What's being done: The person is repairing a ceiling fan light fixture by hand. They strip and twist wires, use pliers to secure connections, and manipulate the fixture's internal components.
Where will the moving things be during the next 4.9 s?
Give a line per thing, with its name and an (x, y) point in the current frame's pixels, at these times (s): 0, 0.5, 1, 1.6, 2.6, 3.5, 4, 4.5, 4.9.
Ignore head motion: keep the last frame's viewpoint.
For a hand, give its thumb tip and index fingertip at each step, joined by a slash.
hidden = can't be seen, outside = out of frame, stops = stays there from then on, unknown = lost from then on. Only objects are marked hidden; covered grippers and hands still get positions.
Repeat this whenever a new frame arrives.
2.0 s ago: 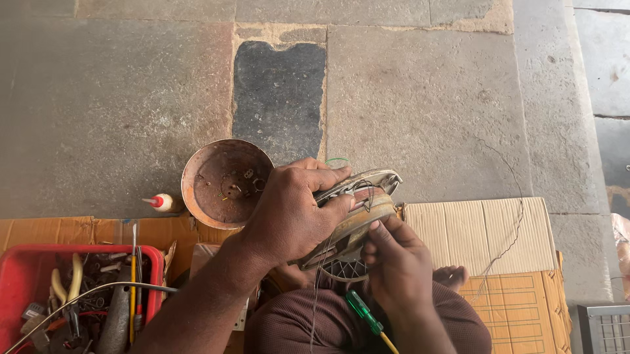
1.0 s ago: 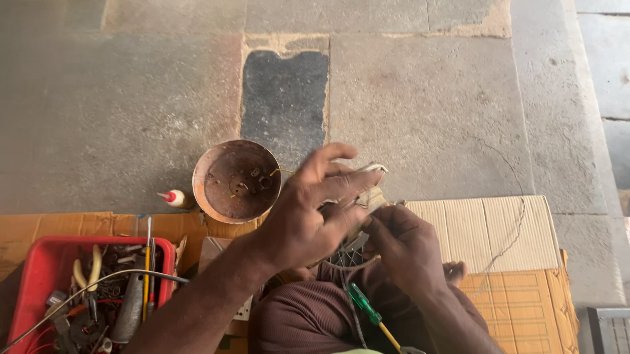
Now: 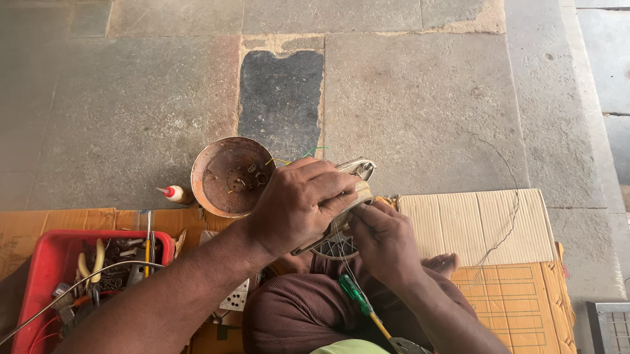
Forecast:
round metal fan motor assembly: (345, 204) (343, 199) (335, 200) (313, 195) (333, 205) (349, 211) (337, 215) (336, 211) (343, 209)
thin metal binding wire: (345, 261) (336, 254) (329, 257) (289, 252) (333, 257) (345, 273) (368, 282) (371, 258) (374, 238)
left hand: (357, 198)/(354, 185) (348, 194)/(353, 178) (337, 189)/(343, 175) (311, 158)/(306, 146) (337, 175)/(333, 171) (354, 190)/(340, 186) (356, 171)/(345, 183) (356, 167)/(346, 176) (362, 176)/(355, 178)
right hand: (353, 219)/(346, 211) (352, 221)/(342, 208) (355, 226)/(346, 210) (369, 236)/(357, 221) (354, 230)/(353, 217) (364, 248)/(357, 230) (376, 231)/(371, 213) (358, 255)/(343, 239) (346, 300)/(337, 296)

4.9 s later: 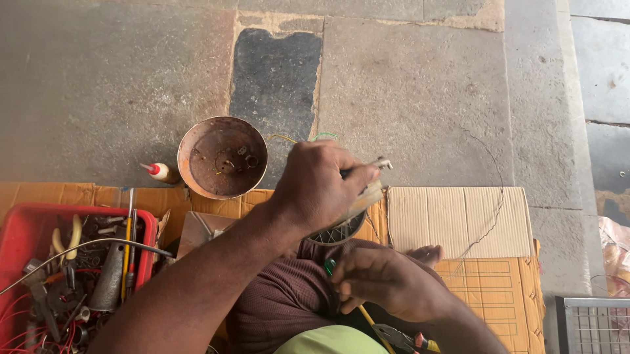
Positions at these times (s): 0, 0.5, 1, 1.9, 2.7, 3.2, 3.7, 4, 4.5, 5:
round metal fan motor assembly: (352, 202) (353, 196) (342, 183) (346, 182) (331, 174) (319, 165) (317, 169) (315, 169) (314, 184) (319, 185)
thin metal binding wire: (378, 231) (384, 207) hidden hidden hidden hidden hidden hidden hidden hidden
left hand: (374, 171)/(366, 172) (370, 182)/(362, 184) (366, 184)/(356, 193) (368, 142)/(359, 150) (366, 111)/(362, 114) (313, 198)/(321, 198) (306, 189)/(305, 184) (308, 189)/(308, 190) (321, 202)/(340, 205) (322, 203)/(336, 209)
right hand: (346, 289)/(335, 284) (407, 235)/(404, 219) (395, 214)/(388, 201) (379, 184)/(379, 170) (356, 151)/(356, 145) (356, 153)/(357, 144) (346, 162)/(349, 153) (343, 164)/(345, 153) (328, 198)/(326, 155) (351, 179)/(332, 174)

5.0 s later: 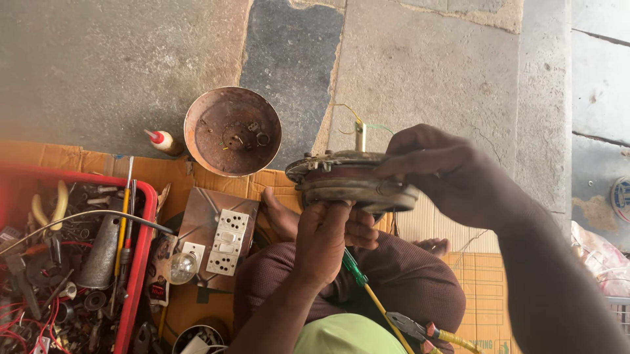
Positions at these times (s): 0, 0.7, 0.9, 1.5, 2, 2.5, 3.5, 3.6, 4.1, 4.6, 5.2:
round metal fan motor assembly: (351, 181) (366, 188) (363, 192) (363, 191) (363, 194) (357, 194) (379, 179) (379, 177) (362, 186) (350, 182) (352, 179)
thin metal binding wire: hidden (341, 220) (334, 217) hidden hidden hidden hidden hidden (383, 244) hidden hidden
left hand: (346, 200)/(359, 207) (330, 214)/(339, 219) (320, 215)/(326, 221) (342, 206)/(334, 192) (345, 207)/(349, 206) (324, 208)/(327, 214) (338, 200)/(354, 194) (337, 191)/(355, 200) (322, 213)/(330, 234) (304, 203)/(308, 226) (314, 210)/(317, 227)
right hand: (397, 180)/(378, 172) (391, 204)/(378, 193) (389, 205)/(372, 191) (392, 207)/(366, 189) (393, 223)/(371, 203) (384, 223)/(363, 203) (422, 185)/(403, 156) (417, 182)/(404, 149) (403, 185)/(395, 156) (375, 166)/(368, 149) (374, 162)/(372, 143)

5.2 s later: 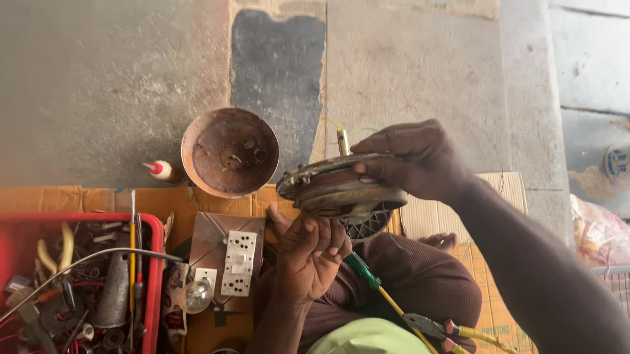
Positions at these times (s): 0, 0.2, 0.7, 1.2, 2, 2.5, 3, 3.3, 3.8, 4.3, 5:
round metal fan motor assembly: (342, 189) (341, 187) (334, 178) (330, 174) (365, 194) (361, 181) (371, 171) (381, 176) (356, 166) (357, 178) (374, 176)
thin metal binding wire: hidden hidden hidden (368, 237) (351, 242) (341, 245) hidden hidden hidden hidden hidden
left hand: (309, 224)/(314, 241) (312, 218)/(322, 233) (283, 201)/(297, 217) (287, 192)/(308, 195) (380, 241)/(360, 166) (363, 202)/(352, 135) (366, 192)/(371, 129) (372, 196)/(382, 146) (357, 194)/(341, 123) (351, 194)/(351, 140) (374, 213)/(365, 154)
right hand: (360, 170)/(356, 152) (363, 158)/(356, 147) (349, 205)/(346, 161) (350, 198)/(356, 165) (457, 188)/(458, 186) (364, 258)/(346, 245) (408, 243)/(402, 257) (404, 246)/(394, 263) (411, 238)/(394, 258) (399, 234)/(389, 235) (377, 185)/(390, 170)

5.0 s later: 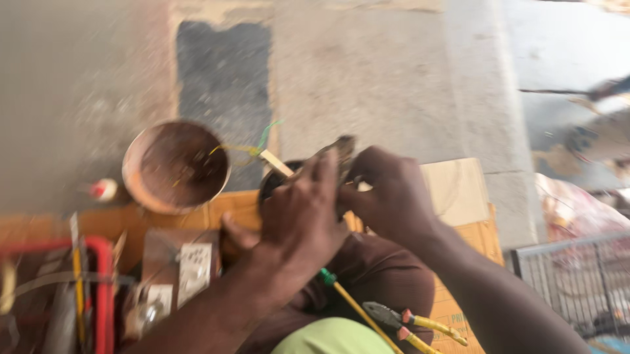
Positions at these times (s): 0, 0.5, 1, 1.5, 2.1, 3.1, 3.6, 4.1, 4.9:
long screwdriver with green handle and yellow shaft: (350, 300) (350, 300) (350, 300) (355, 309) hidden (432, 267) (438, 269) (408, 251) (452, 218)
thin metal binding wire: hidden (364, 246) (368, 217) (388, 216) (383, 214) (386, 207) (388, 205) hidden hidden
left hand: (338, 219)/(327, 160) (345, 225)/(340, 151) (347, 206)/(322, 132) (363, 207)/(330, 142) (361, 201)/(326, 144) (352, 200)/(330, 147) (354, 202)/(326, 147) (347, 197)/(315, 138) (347, 212)/(311, 147)
right hand: (340, 191)/(353, 175) (383, 196)/(378, 176) (447, 239)/(440, 241) (353, 318)/(360, 319) (387, 343)/(386, 332) (467, 320)/(460, 284) (471, 315)/(461, 283) (436, 314)/(429, 277) (500, 240)/(474, 214)

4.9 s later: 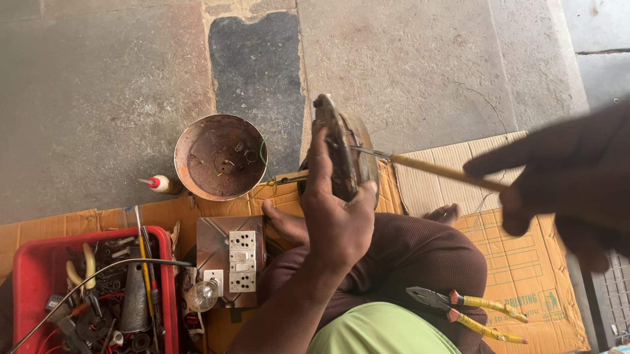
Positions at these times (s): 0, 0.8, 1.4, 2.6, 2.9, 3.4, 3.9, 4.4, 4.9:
round metal fan motor assembly: (342, 157) (333, 153) (333, 161) (316, 155) (320, 149) (332, 157) (348, 150) (337, 147) (342, 150)
long screwdriver with green handle and yellow shaft: (472, 179) (471, 267) (398, 270) stops
thin metal binding wire: hidden (376, 125) (382, 140) (375, 139) (364, 140) (346, 210) hidden hidden hidden
left hand: (364, 184)/(322, 123) (344, 158)/(311, 99) (332, 125)/(315, 96) (314, 125)/(300, 102) (321, 121)/(305, 91) (330, 134)/(313, 99) (349, 182)/(327, 117) (338, 181)/(311, 110) (337, 188)/(321, 116)
right hand: (530, 197)/(501, 174) (455, 259)/(442, 213) (360, 196)/(368, 147) (389, 169)/(386, 194) (380, 184)/(376, 204) (370, 189)/(365, 207) (385, 201)/(382, 219) (422, 183)/(421, 209) (432, 175)/(435, 198)

